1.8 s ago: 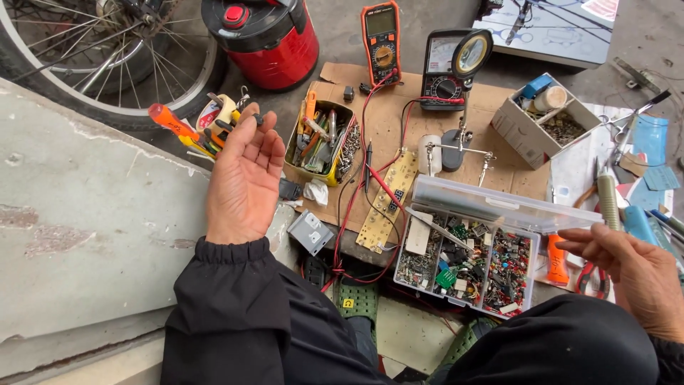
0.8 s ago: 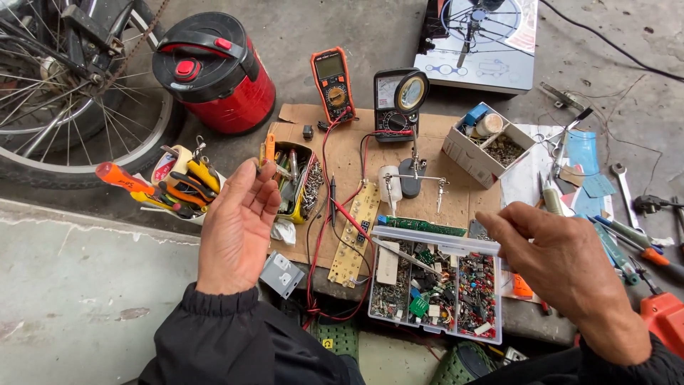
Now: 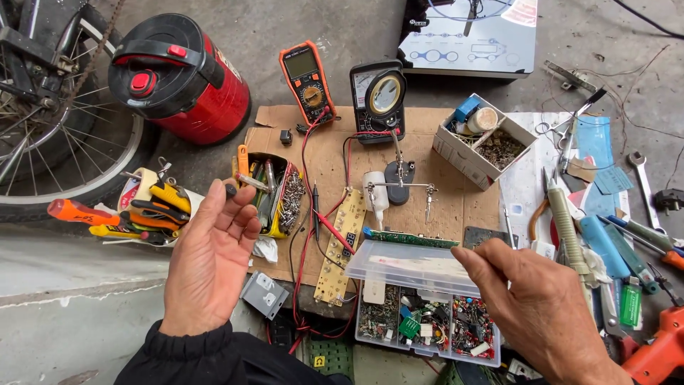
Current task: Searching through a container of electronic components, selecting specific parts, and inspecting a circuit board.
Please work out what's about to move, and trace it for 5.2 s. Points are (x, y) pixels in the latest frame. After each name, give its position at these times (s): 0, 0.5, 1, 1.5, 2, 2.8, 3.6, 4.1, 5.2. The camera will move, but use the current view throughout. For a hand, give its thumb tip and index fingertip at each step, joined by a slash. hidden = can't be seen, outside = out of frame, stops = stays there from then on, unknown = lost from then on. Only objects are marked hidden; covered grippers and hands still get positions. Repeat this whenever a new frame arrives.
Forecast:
clear plastic component box with hinged lid: (425, 299) (439, 304) (431, 311) (416, 324) outside stops
green and white circuit board: (411, 238) (411, 238) (411, 238) (411, 238) (415, 237) (431, 268) (422, 315) (412, 316) (436, 352)
small black round buzzer: (230, 190) (253, 185) (249, 182) (229, 191) (219, 200) hidden hidden hidden (383, 335)
left hand: (212, 192)/(227, 187) (238, 185)/(254, 183) (232, 187)/(246, 177) (212, 196)/(229, 174) (200, 207)/(219, 185) (298, 286)/(307, 262) (395, 321)/(399, 306) (408, 332)/(405, 314) (378, 356)/(381, 321)
right hand: (465, 263)/(481, 278) (483, 267)/(490, 263) (546, 240)/(539, 235) (460, 273)/(465, 253) (454, 247)/(453, 225) (485, 302)/(472, 290) (473, 344)/(459, 322) (396, 353)/(436, 290) (480, 353)/(422, 329)

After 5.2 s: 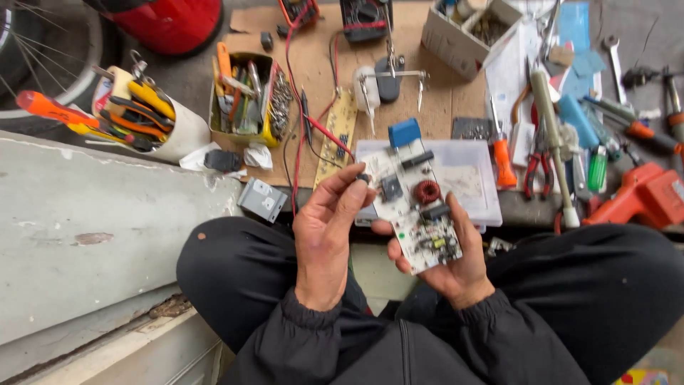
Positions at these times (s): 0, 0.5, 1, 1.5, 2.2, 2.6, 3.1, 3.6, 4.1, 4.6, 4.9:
green and white circuit board: (415, 201) (423, 186) (426, 182) (427, 182) (429, 183) (432, 182) (441, 180) stops
small black round buzzer: (364, 179) (400, 226) (410, 235) (410, 238) (413, 241) (408, 239) (407, 253) stops
left hand: (360, 194)/(362, 170) (399, 242)/(399, 215) (406, 249)/(407, 231) (408, 250)/(409, 232) (410, 255)/(411, 236) (405, 255)/(406, 234) (410, 263)/(415, 242) (419, 271)/(413, 245) stops
right hand: (454, 196)/(402, 188) (458, 189)/(420, 173) (461, 187)/(426, 171) (465, 191)/(424, 172) (466, 193)/(428, 173) (468, 193)/(429, 173) (476, 193)/(437, 169) (475, 198)/(433, 168) (478, 194)/(436, 168) (478, 194)/(436, 169) (480, 193)/(442, 169)

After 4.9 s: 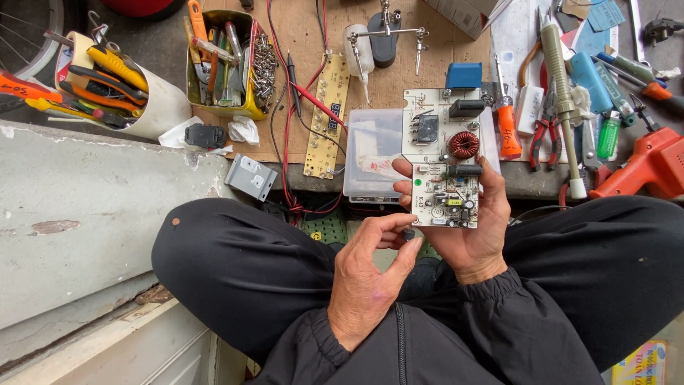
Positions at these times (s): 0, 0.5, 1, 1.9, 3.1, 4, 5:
left hand: (418, 249)/(412, 220) (419, 251)/(412, 226) (417, 251)/(409, 221) (408, 244)/(394, 213) (410, 246)/(400, 225) stops

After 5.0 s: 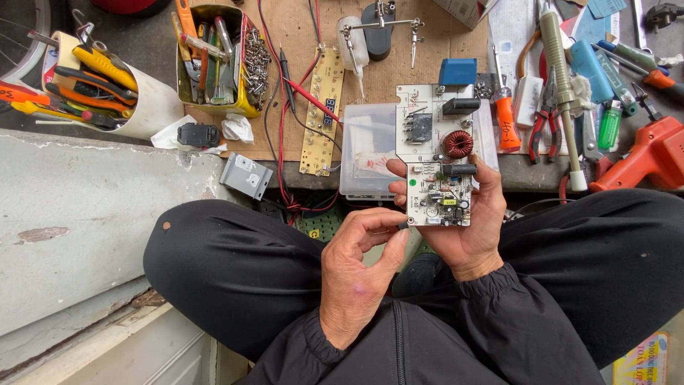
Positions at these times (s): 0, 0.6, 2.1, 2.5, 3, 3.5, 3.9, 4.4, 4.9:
green and white circuit board: (437, 151) (436, 151) (432, 153) (431, 154) (430, 155) (429, 156) (428, 156) stops
small black round buzzer: (403, 226) (402, 219) (386, 210) stops
left hand: (406, 243)/(402, 222) (398, 235)/(400, 212) (387, 228)/(384, 201) (386, 227)/(385, 201) (391, 230)/(386, 205) (391, 230)/(382, 202) stops
right hand: (477, 163)/(430, 139) (476, 163)/(429, 138) (470, 162)/(428, 144) (468, 165)/(432, 146) (468, 164)/(428, 143) (467, 164)/(430, 146) (466, 164)/(428, 147) (464, 164)/(424, 147) (460, 166)/(419, 146)

